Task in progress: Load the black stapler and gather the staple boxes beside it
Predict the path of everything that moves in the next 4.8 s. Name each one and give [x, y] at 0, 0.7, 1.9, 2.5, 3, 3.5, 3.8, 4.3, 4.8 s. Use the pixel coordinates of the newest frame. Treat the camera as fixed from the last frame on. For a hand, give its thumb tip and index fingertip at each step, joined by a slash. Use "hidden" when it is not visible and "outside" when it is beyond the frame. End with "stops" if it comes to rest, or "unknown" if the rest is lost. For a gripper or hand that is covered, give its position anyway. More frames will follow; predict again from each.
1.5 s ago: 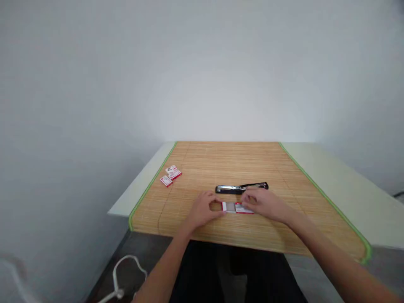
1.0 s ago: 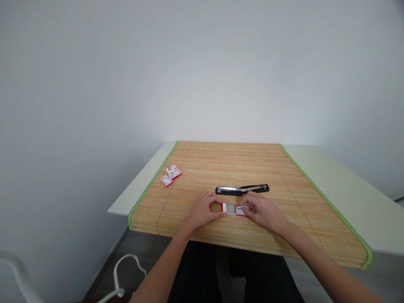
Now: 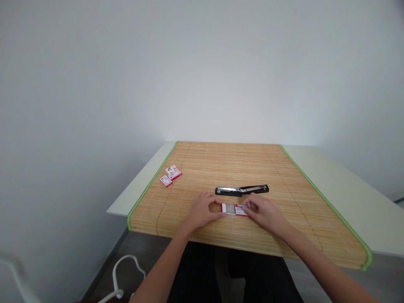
silver strip of staples: [245, 207] [247, 211] [223, 190] [226, 190] hidden hidden hidden hidden hidden
left hand: [226, 216]/[222, 206] [226, 216]/[222, 206] [221, 196]/[219, 190] [222, 196]/[219, 189] [219, 202]/[218, 194] [224, 212]/[222, 203] [226, 213]/[224, 202] [220, 197]/[218, 188] [222, 196]/[220, 190]
right hand: [245, 207]/[245, 209] [245, 214]/[245, 214] [223, 191]/[223, 190] [230, 191]/[228, 192] [250, 214]/[247, 203] [245, 212]/[241, 206] [239, 211]/[236, 206] [269, 195]/[272, 185] [258, 185]/[253, 177]

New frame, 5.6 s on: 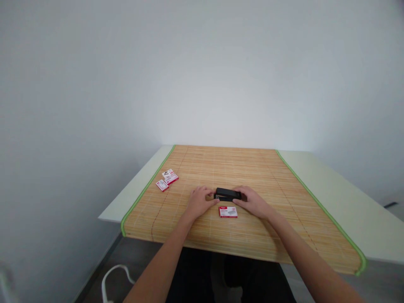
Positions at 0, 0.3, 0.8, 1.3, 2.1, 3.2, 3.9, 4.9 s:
black stapler: [228, 194] [229, 194] [241, 204] [240, 206] [239, 205] [242, 209] stops
red and white staple box: [228, 212] [228, 212] [228, 212] [228, 212] [222, 210] [234, 216] [235, 217] [238, 225]
red and white staple box: [162, 185] [162, 185] [162, 185] [162, 185] [162, 185] [162, 185] [162, 185] [222, 208]
left hand: [219, 201]/[217, 195] [217, 198]/[215, 190] [215, 197]/[214, 198] [216, 200]/[218, 202] [226, 221]/[222, 201] [239, 229]/[235, 209] [242, 235]/[235, 207] [225, 220]/[221, 199]
right hand: [236, 201]/[233, 194] [236, 201]/[237, 197] [242, 215]/[252, 220] [241, 223]/[250, 222] [243, 223]/[249, 217] [245, 226]/[249, 221] [247, 228]/[250, 217] [247, 229]/[247, 208]

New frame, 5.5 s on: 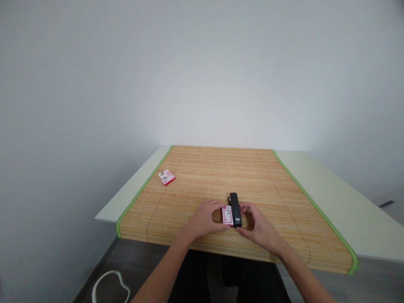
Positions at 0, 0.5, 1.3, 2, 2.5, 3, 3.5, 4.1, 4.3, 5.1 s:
red and white staple box: [227, 215] [228, 214] [228, 224] stops
red and white staple box: [168, 178] [168, 178] [169, 179] [174, 189] [199, 201] [227, 214] stops
left hand: [230, 231]/[229, 206] [230, 229]/[230, 207] [175, 180]/[159, 180] [176, 195]/[165, 180] [201, 209]/[198, 193] [229, 231]/[226, 204] [231, 233]/[228, 209] [233, 229]/[227, 205] [232, 231]/[228, 205] [169, 177]/[157, 172]
right hand: [240, 228]/[240, 209] [239, 228]/[243, 197] [245, 216]/[247, 196] [245, 217]/[247, 195] [240, 226]/[242, 200] stops

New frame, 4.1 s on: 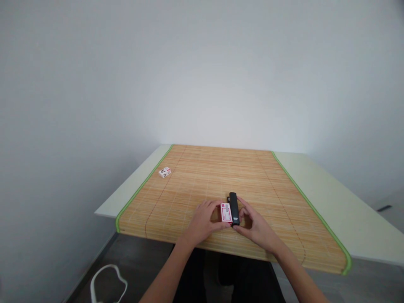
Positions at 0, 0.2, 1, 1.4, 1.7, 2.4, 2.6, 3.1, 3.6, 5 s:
white staple box with black picture: [165, 172] [165, 172] [165, 172] [171, 173] [178, 177] [201, 192] [202, 193] [219, 196] [223, 197] [226, 195]
left hand: [230, 227]/[225, 204] [230, 228]/[226, 204] [169, 175]/[158, 170] [175, 176]/[174, 169] unknown
right hand: [237, 226]/[239, 197] [237, 226]/[239, 198] [237, 226]/[240, 198] [237, 225]/[240, 198] [237, 226]/[239, 197] [237, 226]/[240, 197] [237, 225]/[240, 197] [235, 227]/[240, 197] [234, 227]/[238, 197] [228, 222]/[231, 206]

